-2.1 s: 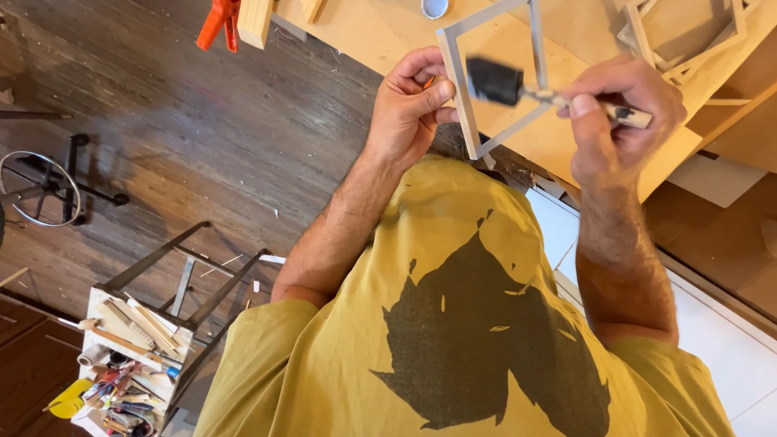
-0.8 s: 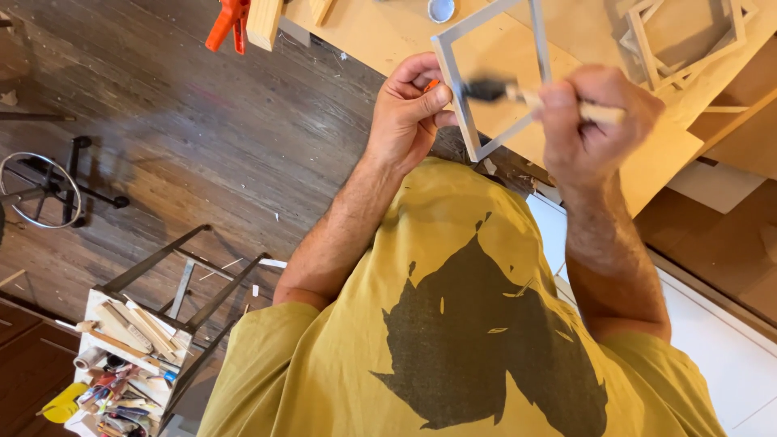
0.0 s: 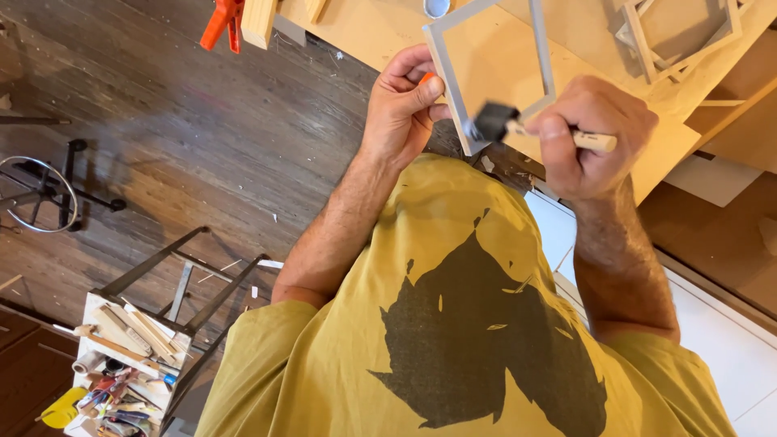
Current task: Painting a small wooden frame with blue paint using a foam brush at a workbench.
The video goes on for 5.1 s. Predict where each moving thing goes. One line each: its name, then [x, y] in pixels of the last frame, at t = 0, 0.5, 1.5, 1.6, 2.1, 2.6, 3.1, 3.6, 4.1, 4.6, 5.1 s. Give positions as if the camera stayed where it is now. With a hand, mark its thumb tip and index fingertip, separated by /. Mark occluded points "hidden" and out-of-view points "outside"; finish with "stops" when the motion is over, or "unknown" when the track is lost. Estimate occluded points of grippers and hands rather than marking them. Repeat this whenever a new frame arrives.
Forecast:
black foam brush with wooden handle: [538, 131] [537, 116] [541, 70] [552, 95] [535, 75] [555, 28] [548, 47] [575, 37] [606, 26] [498, 0] [466, 8]
small blue-painted wooden frame: [489, 66] [482, 53] [484, 49] [488, 49] [493, 59] [504, 70] [498, 71] [484, 53] [477, 57] [368, 70] [366, 77]
left hand: [440, 84]/[441, 52] [428, 70]/[428, 37] [434, 67]/[434, 33] [436, 66]/[436, 33] [444, 74]/[446, 42] [455, 88]/[454, 56] [460, 94]/[456, 62] [478, 97]/[475, 70] [472, 83]/[465, 39] [361, 90]/[337, 53] [364, 95]/[336, 57]
right hand: [553, 115]/[537, 125] [550, 114]/[538, 110] [550, 57]/[544, 68] [564, 53]/[548, 82] [535, 51]/[534, 70] [567, 30]/[546, 20] [554, 55]/[563, 39] unknown

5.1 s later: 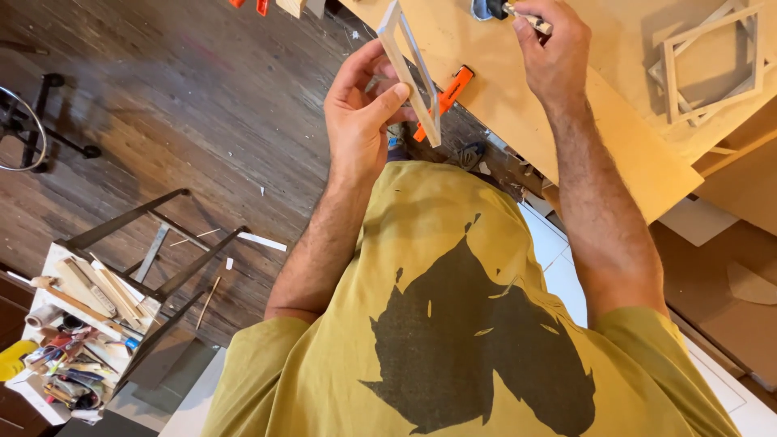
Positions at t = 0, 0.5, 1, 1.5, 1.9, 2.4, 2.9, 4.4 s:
black foam brush with wooden handle: [516, 15] [582, 24] [594, 41] [689, 17] [751, 32] outside outside outside
small blue-painted wooden frame: [410, 69] [449, 53] [499, 39] [518, 35] [566, 49] [653, 55] [607, 80] [630, 94]
left hand: [405, 87]/[383, 42] [448, 69]/[431, 18] [510, 57]/outside [517, 61]/outside [569, 74]/outside [669, 47]/[668, 33] [594, 98]/[606, 70] [588, 115]/[611, 67]
right hand: [517, 15]/[515, 4] [612, 33]/[610, 22] [605, 54]/[609, 44] [687, 38]/[703, 14] outside outside outside outside

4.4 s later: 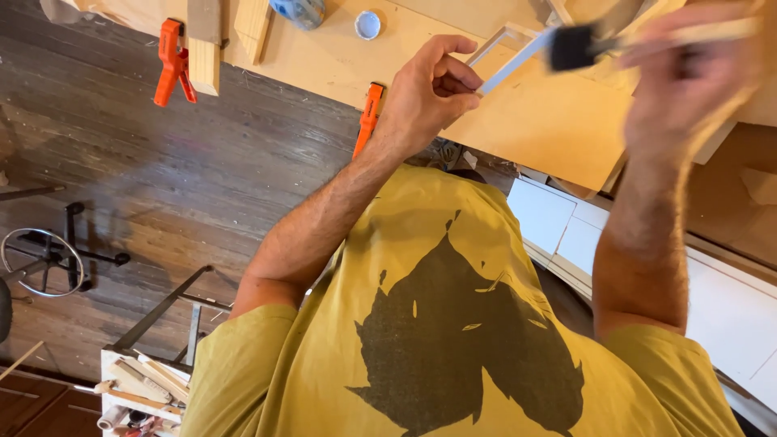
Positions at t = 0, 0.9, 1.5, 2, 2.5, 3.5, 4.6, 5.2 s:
black foam brush with wooden handle: [643, 40] [685, 44] [672, 74] [683, 80] [726, 191] [560, 54] [507, 20] [484, 50]
small blue-painted wooden frame: [510, 63] [462, 67] [456, 81] stops
larger bare wooden frame: [595, 10] [595, 10] [595, 10] [595, 10] [531, 49] [379, 141] [251, 95] [414, 110]
left hand: [476, 96]/[474, 49] [419, 81]/[414, 53] [393, 82]/[384, 60] [356, 100]/[356, 126] unknown
right hand: [647, 28]/[644, 37] [746, 42]/[719, 34] [716, 66]/[701, 68] [729, 85]/[703, 87] [767, 204]/[745, 201] [573, 55]/[574, 50] [500, 16]/[505, 16] [525, 22]/[527, 7]

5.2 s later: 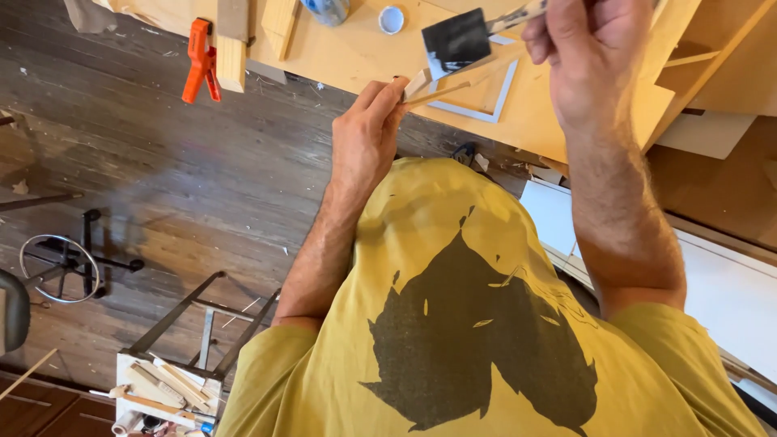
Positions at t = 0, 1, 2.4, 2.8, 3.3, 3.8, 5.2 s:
black foam brush with wooden handle: [516, 19] [569, 3] outside outside outside [565, 5] outside
larger bare wooden frame: [452, 70] [468, 60] [461, 60] [421, 62] [415, 66] stops
left hand: [402, 101]/[407, 83] [417, 94]/[418, 76] [398, 102]/[405, 80] [385, 106]/[390, 94] [379, 109]/[387, 95] [381, 110]/[391, 94] [384, 110]/[395, 94]

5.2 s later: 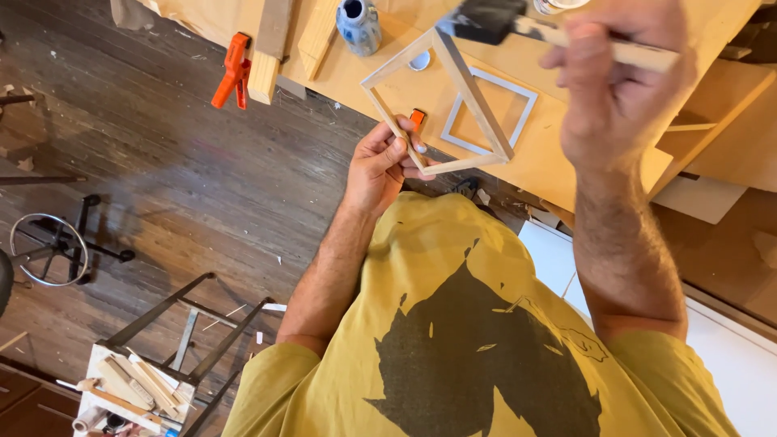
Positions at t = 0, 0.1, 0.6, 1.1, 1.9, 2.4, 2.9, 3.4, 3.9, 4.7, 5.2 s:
black foam brush with wooden handle: [552, 35] [546, 51] [583, 97] [570, 71] [602, 124] [589, 109] [577, 95] [604, 110] [455, 57] [520, 86] [538, 117]
larger bare wooden frame: [435, 106] [435, 104] [432, 103] [431, 102] [423, 99] [428, 102] [424, 102] [408, 97] [325, 108] [348, 80] [418, 79]
left hand: [403, 140]/[414, 127] [403, 140]/[413, 126] [402, 140]/[412, 127] [401, 138]/[412, 126] [396, 135]/[406, 122] [398, 138]/[410, 124] [395, 138]/[407, 124] [381, 136]/[389, 122] [310, 158]/[310, 142] [324, 125]/[328, 114] [378, 117]/[384, 112]
right hand: [591, 29]/[579, 31] [579, 36]/[573, 41] [601, 42]/[592, 72] [599, 54]/[574, 72] [624, 95]/[604, 104] unknown

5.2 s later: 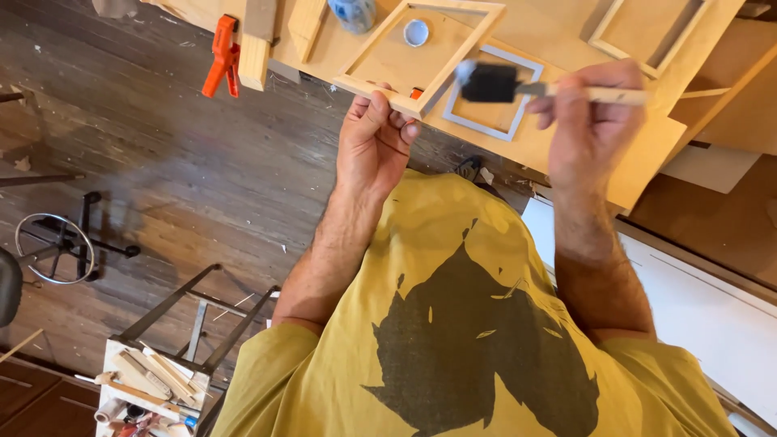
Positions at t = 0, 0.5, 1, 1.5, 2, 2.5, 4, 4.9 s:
black foam brush with wooden handle: [550, 90] [599, 82] [543, 111] [483, 173] [598, 68] [646, 55] [443, 41] [491, 46]
larger bare wooden frame: [419, 53] [439, 63] [435, 55] [437, 48] [449, 62] [449, 62] [308, 101] [450, 103]
left hand: [377, 97]/[384, 91] [393, 106]/[397, 104] [388, 103]/[394, 98] [390, 99]/[397, 95] [391, 105]/[396, 105] [390, 101]/[396, 100] [305, 144]/[316, 136] [408, 131]/[422, 134]
right hand: [567, 82]/[566, 86] [606, 83]/[621, 80] [539, 126]/[554, 123] [474, 189]/[484, 189] [612, 54]/[620, 61] [650, 45]/[662, 54] [448, 48]/[445, 37] [516, 38]/[504, 31]

